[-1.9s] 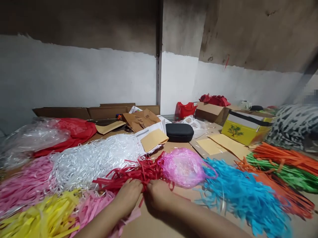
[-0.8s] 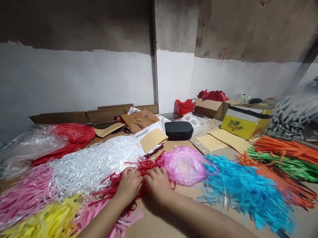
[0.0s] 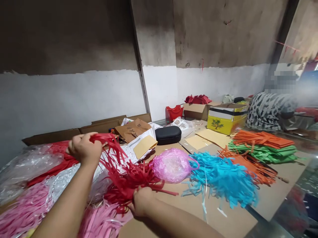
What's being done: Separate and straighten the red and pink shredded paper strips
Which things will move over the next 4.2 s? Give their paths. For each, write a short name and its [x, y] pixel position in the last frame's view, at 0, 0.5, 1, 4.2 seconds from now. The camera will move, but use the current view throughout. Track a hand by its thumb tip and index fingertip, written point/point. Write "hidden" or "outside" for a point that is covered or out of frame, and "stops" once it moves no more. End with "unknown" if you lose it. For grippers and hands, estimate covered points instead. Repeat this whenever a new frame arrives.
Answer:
red fringed paper strip bunch: [122, 173] hidden hidden [167, 231]

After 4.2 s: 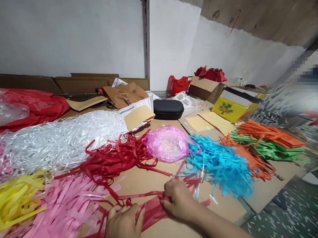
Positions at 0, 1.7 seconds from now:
red fringed paper strip bunch: [152, 209] [149, 203]
right hand: [163, 200]/[168, 203] [158, 193]/[162, 194]

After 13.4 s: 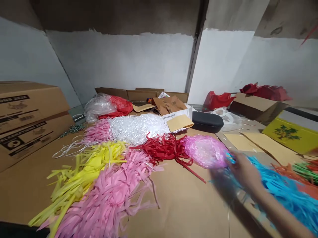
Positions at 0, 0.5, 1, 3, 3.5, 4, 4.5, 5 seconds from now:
pink fringed paper strip bunch: [117, 188] [116, 182] [119, 177] [211, 181] [195, 183] [196, 182] [194, 180] [197, 178]
right hand: [224, 156]/[224, 155] [130, 191]/[131, 189] [128, 182]/[130, 179] [242, 170]/[234, 165] [210, 206]/[203, 199] [203, 194]/[203, 200] [199, 183]/[199, 185] [199, 185]/[199, 179]

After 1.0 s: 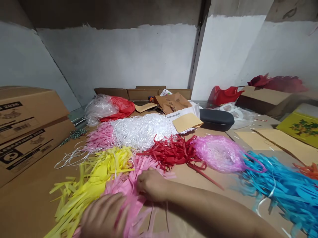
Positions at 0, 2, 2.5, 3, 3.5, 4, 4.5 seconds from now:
pink fringed paper strip bunch: [129, 195] [243, 200] [220, 200] [218, 196] [213, 192] [218, 191] [214, 189]
right hand: [138, 196]/[140, 192] [274, 181]/[260, 173] [236, 223]/[228, 216] [225, 208]/[225, 214] [216, 192]/[216, 195] [218, 196]/[217, 188] [213, 198]/[211, 196]

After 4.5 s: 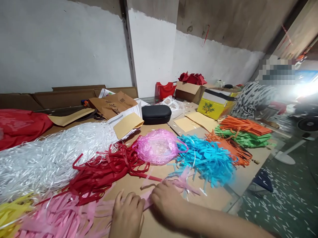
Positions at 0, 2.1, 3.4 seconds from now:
left hand: [137, 208]/[144, 206] [138, 199]/[134, 206] [139, 199]/[138, 202]
right hand: [153, 205]/[152, 203] [160, 190]/[161, 189] [159, 189]/[161, 189]

